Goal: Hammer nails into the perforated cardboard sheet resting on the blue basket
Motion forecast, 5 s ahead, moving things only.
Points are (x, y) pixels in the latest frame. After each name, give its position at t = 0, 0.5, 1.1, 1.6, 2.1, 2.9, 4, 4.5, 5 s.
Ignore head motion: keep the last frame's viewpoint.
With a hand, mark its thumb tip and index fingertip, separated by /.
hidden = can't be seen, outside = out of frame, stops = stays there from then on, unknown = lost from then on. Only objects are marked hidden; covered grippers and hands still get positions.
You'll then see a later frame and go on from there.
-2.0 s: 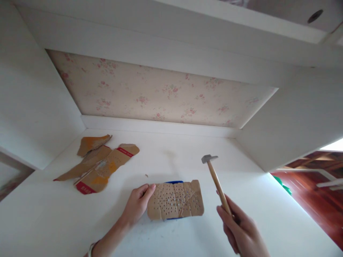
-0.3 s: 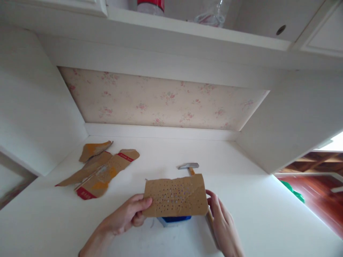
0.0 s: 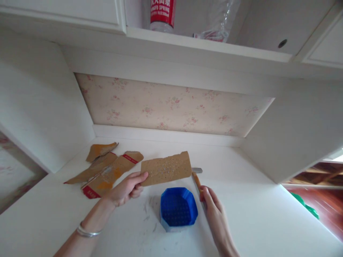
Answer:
perforated cardboard sheet: (166, 168) (163, 156) (163, 154) (163, 155) (164, 160) (159, 156) (162, 153) (163, 157) (162, 158)
blue plastic basket: (178, 208) (177, 207) (175, 208) (174, 210) (173, 210) (169, 206) stops
left hand: (149, 174)/(142, 181) (156, 160)/(150, 168) (155, 157)/(151, 168) (152, 159)/(151, 167) (150, 161)/(149, 164) (149, 160)/(148, 167) (152, 160)/(150, 162) (151, 162)/(150, 157) (157, 166)/(155, 160)
right hand: (203, 188)/(197, 190) (189, 193)/(188, 191) (193, 197)/(187, 195) (194, 200)/(187, 196) (194, 199)/(186, 195) (182, 171)/(179, 175) (168, 162)/(169, 158) (166, 161)/(164, 163) (167, 161)/(163, 165)

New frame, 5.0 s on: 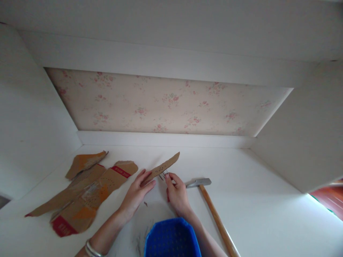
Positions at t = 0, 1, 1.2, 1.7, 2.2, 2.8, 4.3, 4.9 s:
left hand: (154, 181)/(151, 172) (155, 184)/(159, 175) (154, 182)/(157, 174) (152, 181)/(156, 174) (152, 182)/(156, 174) (154, 183)/(158, 177) (153, 180)/(156, 173) (153, 181)/(156, 174)
right hand: (166, 175)/(162, 179) (168, 176)/(164, 184) (166, 177)/(163, 181) (166, 178)/(165, 181) (165, 178)/(163, 184) (165, 178)/(165, 181) (163, 179)/(162, 190) (164, 179)/(162, 189)

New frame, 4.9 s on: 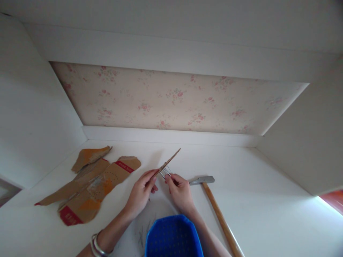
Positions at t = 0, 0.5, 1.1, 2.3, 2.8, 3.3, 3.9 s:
perforated cardboard sheet: (163, 166) (164, 165) (162, 163) (164, 168) (159, 176) (159, 177) (156, 174)
right hand: (167, 175)/(165, 185) (167, 176)/(163, 177) (166, 178)/(162, 175) (169, 174)/(165, 172) (166, 176)/(163, 174) (167, 174)/(163, 173) (169, 174)/(168, 171)

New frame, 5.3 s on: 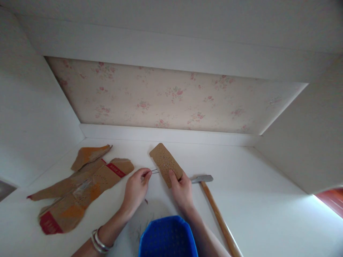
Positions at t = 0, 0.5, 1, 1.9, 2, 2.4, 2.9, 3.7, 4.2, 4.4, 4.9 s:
perforated cardboard sheet: (167, 165) (162, 167) (162, 167) (152, 173) (153, 174) (153, 174) (151, 174) (149, 174) stops
small bunch of steel nails: (154, 171) (153, 177) (150, 178) stops
left hand: (150, 172)/(151, 172) (151, 178)/(153, 178) (153, 175)/(154, 174) (146, 168)/(150, 164) (146, 168)/(150, 163) (146, 169)/(149, 164) (145, 169)/(149, 163) (145, 168)/(146, 161) stops
right hand: (171, 170)/(169, 171) (169, 172)/(167, 171) (171, 172)/(168, 170) (167, 177)/(163, 173) (167, 177)/(163, 173) (166, 178)/(162, 174) (164, 180)/(160, 174) (160, 179)/(155, 178) (159, 180)/(155, 181) stops

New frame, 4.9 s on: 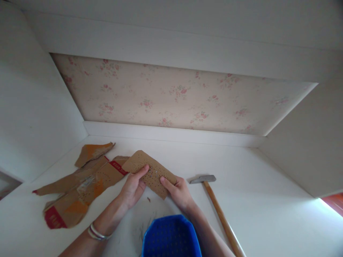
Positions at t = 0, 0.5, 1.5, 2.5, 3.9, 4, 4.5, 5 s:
perforated cardboard sheet: (151, 172) (149, 171) (154, 169) (152, 169) (157, 167) (157, 167) (160, 166) (170, 161)
thin steel nail: hidden hidden (152, 162) (150, 164) (152, 168) (152, 168) (154, 169) (158, 173)
left hand: (148, 167)/(149, 162) (149, 167)/(148, 164) (150, 166)/(148, 169) (149, 166)/(149, 167) (150, 169)/(149, 171) (150, 169)/(149, 171) (152, 169)/(150, 172) (156, 175)/(157, 178)
right hand: (162, 178)/(157, 181) (160, 180)/(159, 185) (161, 181)/(156, 175) (160, 181)/(156, 175) (168, 179)/(162, 170) (168, 179)/(162, 170) (168, 177)/(163, 169) (176, 169)/(173, 170)

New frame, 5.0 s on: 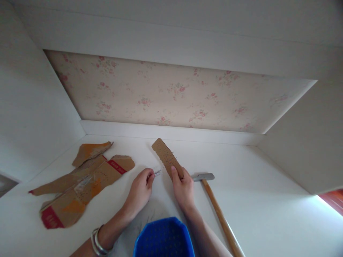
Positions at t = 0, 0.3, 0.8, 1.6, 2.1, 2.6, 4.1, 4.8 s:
perforated cardboard sheet: (168, 160) (169, 160) (170, 161) (163, 162) (154, 170) stops
left hand: (154, 174)/(155, 177) (153, 179)/(156, 180) (155, 179)/(159, 176) (155, 170)/(154, 168) (151, 168)/(156, 163) (148, 167)/(154, 162) stops
right hand: (175, 167)/(171, 169) (175, 166)/(172, 169) (177, 166)/(173, 167) (175, 168)/(170, 164) (167, 174)/(161, 168) (165, 173)/(159, 169) (164, 174)/(157, 172) (163, 176)/(157, 174)

